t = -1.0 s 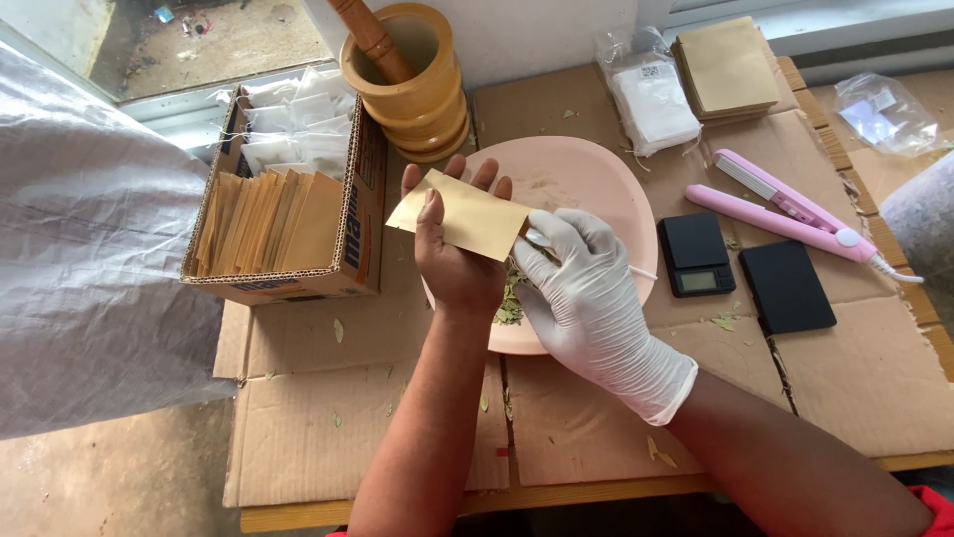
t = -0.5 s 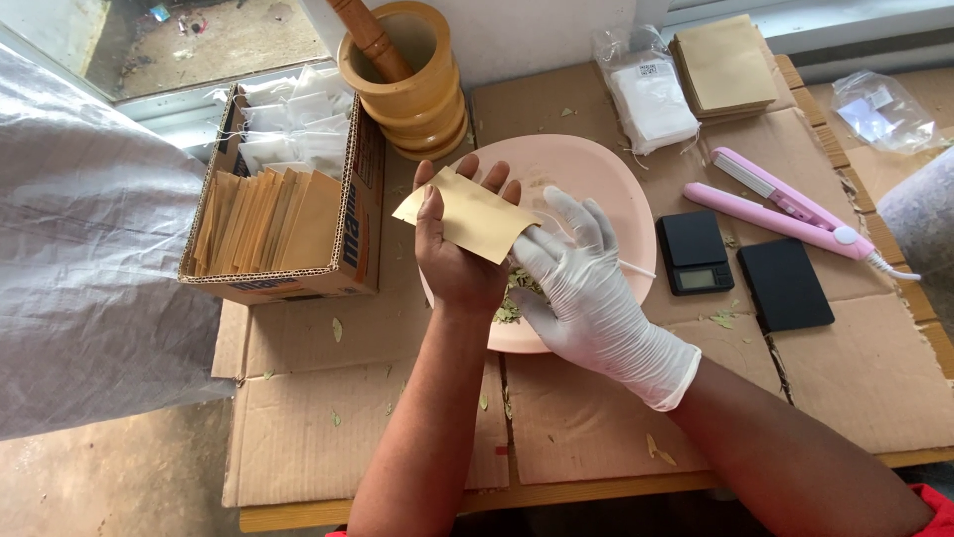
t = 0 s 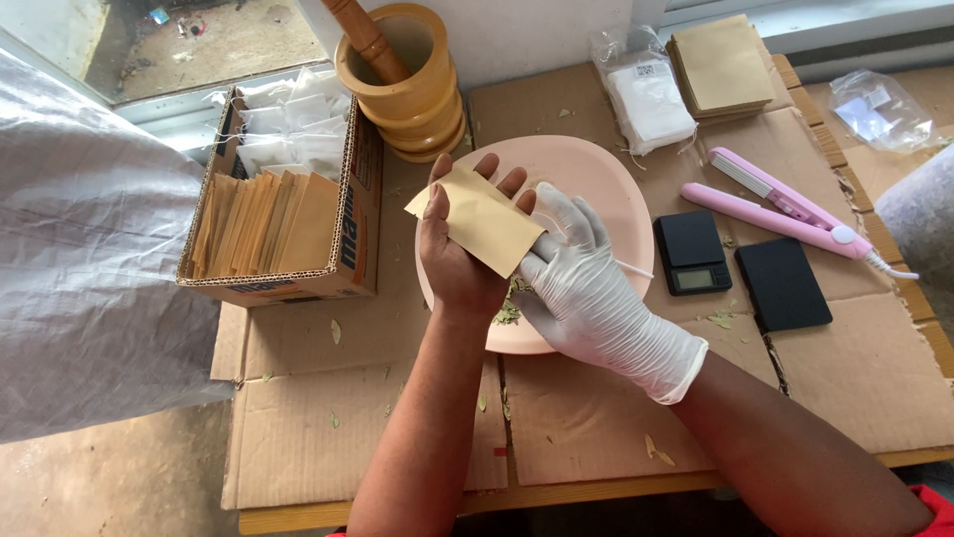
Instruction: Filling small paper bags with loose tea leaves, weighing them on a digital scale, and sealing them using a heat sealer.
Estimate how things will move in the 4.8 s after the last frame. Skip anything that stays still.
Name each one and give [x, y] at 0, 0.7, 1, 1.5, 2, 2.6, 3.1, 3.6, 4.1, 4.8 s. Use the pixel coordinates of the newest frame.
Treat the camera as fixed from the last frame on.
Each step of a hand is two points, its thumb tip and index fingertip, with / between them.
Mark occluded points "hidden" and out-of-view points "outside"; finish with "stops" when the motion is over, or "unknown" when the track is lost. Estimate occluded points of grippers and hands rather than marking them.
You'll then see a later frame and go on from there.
left hand: [440, 194]/[446, 160] [439, 192]/[456, 159] [438, 192]/[443, 151] [431, 193]/[449, 157] [431, 193]/[456, 157] [430, 195]/[457, 160] [426, 193]/[455, 158] [424, 193]/[453, 156] [428, 193]/[458, 157] [408, 193]/[435, 155]
right hand: [510, 300]/[516, 262] [512, 301]/[514, 254] [517, 303]/[501, 250] [513, 309]/[497, 252] [516, 301]/[501, 246] [521, 297]/[499, 248] [513, 302]/[500, 255] [517, 296]/[520, 271] [514, 296]/[509, 264] [519, 279]/[506, 255]

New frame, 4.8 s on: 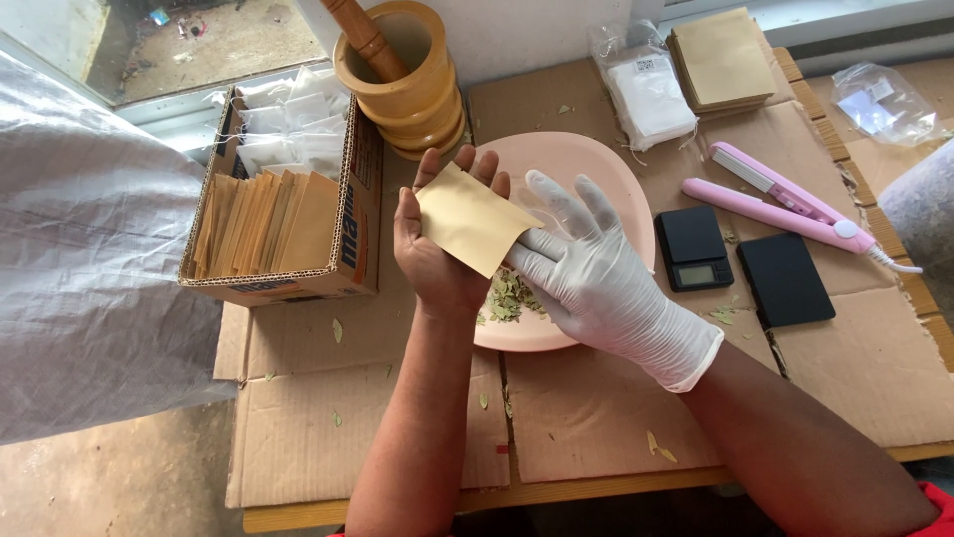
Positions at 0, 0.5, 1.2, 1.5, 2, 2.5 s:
right hand: [520, 276]/[507, 252] [524, 269]/[509, 255] [518, 253]/[520, 248] [538, 239]/[536, 243] [560, 238]/[530, 243] [538, 251]/[540, 250]

